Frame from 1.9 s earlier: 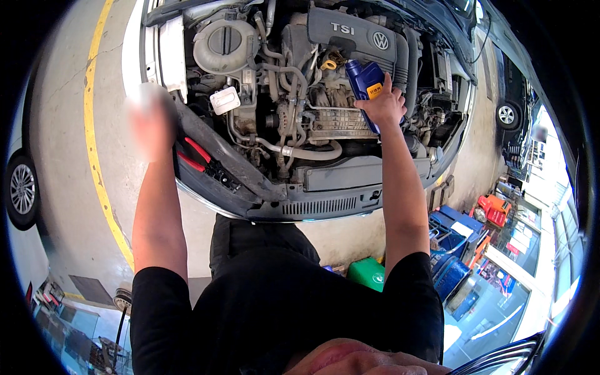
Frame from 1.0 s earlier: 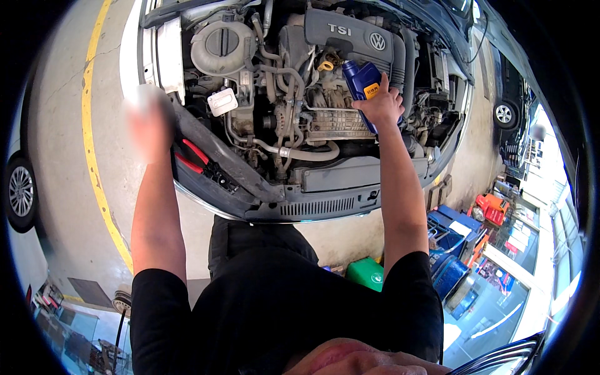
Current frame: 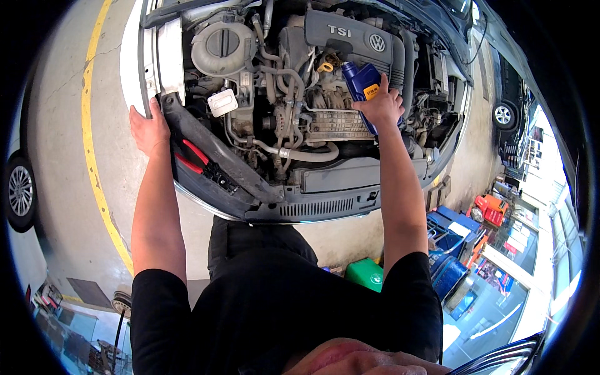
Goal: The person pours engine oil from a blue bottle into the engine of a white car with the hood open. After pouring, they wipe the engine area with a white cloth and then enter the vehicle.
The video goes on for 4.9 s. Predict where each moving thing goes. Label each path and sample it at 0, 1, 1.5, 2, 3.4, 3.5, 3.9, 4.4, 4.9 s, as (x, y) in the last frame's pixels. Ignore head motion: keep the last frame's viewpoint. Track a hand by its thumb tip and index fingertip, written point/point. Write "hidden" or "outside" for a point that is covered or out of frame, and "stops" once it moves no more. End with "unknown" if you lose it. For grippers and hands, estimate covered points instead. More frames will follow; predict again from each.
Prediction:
blue oil bottle with yellow label: (366, 89) (367, 88) (366, 88) (367, 85) (366, 72) (365, 71) (364, 76) (359, 87) (358, 93)
right hand: (355, 107)/(386, 74) (357, 107)/(386, 74) (357, 106)/(386, 72) (357, 104)/(385, 69) (365, 86)/(374, 49) (364, 86)/(374, 49) (356, 96)/(383, 64) (341, 101)/(381, 78) (335, 99)/(381, 86)

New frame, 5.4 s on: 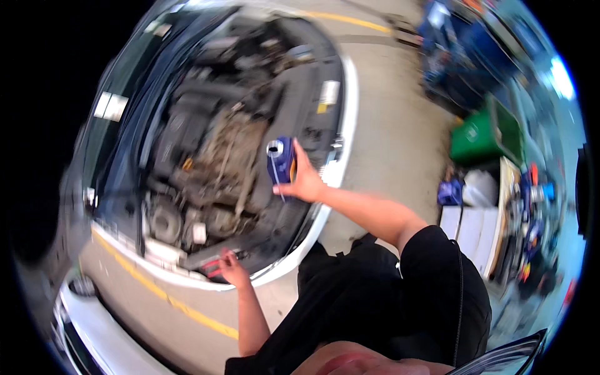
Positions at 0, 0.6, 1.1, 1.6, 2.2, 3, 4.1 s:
blue oil bottle with yellow label: (281, 166) (469, 213) (480, 164) (506, 162) (527, 179) (540, 197) (535, 195)
small blue bottle cap: hidden (523, 206) (523, 206) (529, 189) (548, 197) (543, 217) (537, 215)
left hand: (233, 251)/(231, 253) (457, 228)/(462, 205) (475, 171)/(474, 158) (502, 153)/(503, 146) (531, 167)/(526, 171) (539, 189)/(543, 186) (533, 181)/(539, 185)
right hand: (278, 189)/(302, 141) (466, 214)/(474, 214) (515, 206)/(519, 207) (526, 192)/(527, 193) (542, 202)/(546, 196) (542, 216)/(539, 212) (541, 213)/(539, 215)

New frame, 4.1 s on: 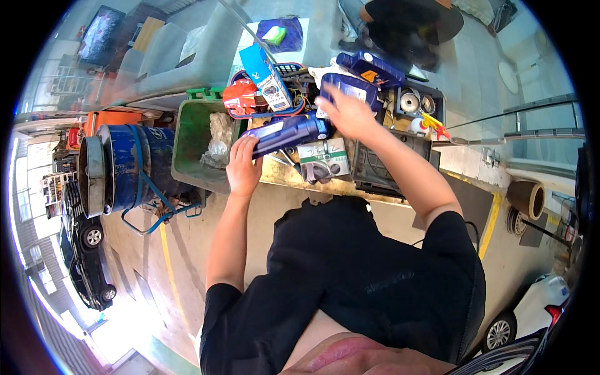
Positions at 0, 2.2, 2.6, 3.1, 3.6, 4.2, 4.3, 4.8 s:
white cloth: (325, 80) outside outside outside outside outside outside outside
left hand: (259, 155)/(259, 139) outside outside outside outside outside outside outside
right hand: (319, 104)/(324, 99) outside outside outside outside outside outside outside

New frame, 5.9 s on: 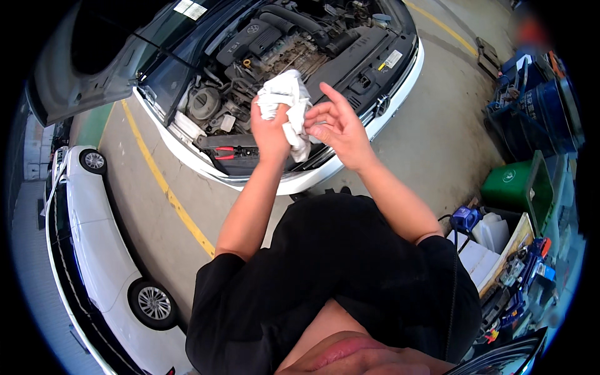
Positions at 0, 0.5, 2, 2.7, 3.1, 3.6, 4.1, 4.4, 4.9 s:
white cloth: (289, 111) (299, 123) (311, 116) (319, 126) (322, 118) (315, 108) stops
black oil filler cap: (283, 116) (286, 113) hidden (281, 112) (296, 115) (304, 121) (302, 122) (317, 121) (310, 110)
left hand: (285, 102)/(273, 91) (270, 98)/(284, 97) (292, 97)/(301, 85) (244, 103)/(290, 78) (258, 110)/(311, 75) (280, 123)/(304, 76) (290, 118)/(304, 67) (309, 122)/(311, 71) (292, 111)/(293, 61)
right hand: (311, 130)/(321, 87) (315, 129)/(314, 113) (320, 101)/(316, 88) (350, 123)/(357, 106) (347, 129)/(354, 111) (343, 109)/(342, 90) (331, 132)/(323, 116) (330, 106)/(328, 93) (334, 148)/(328, 135)

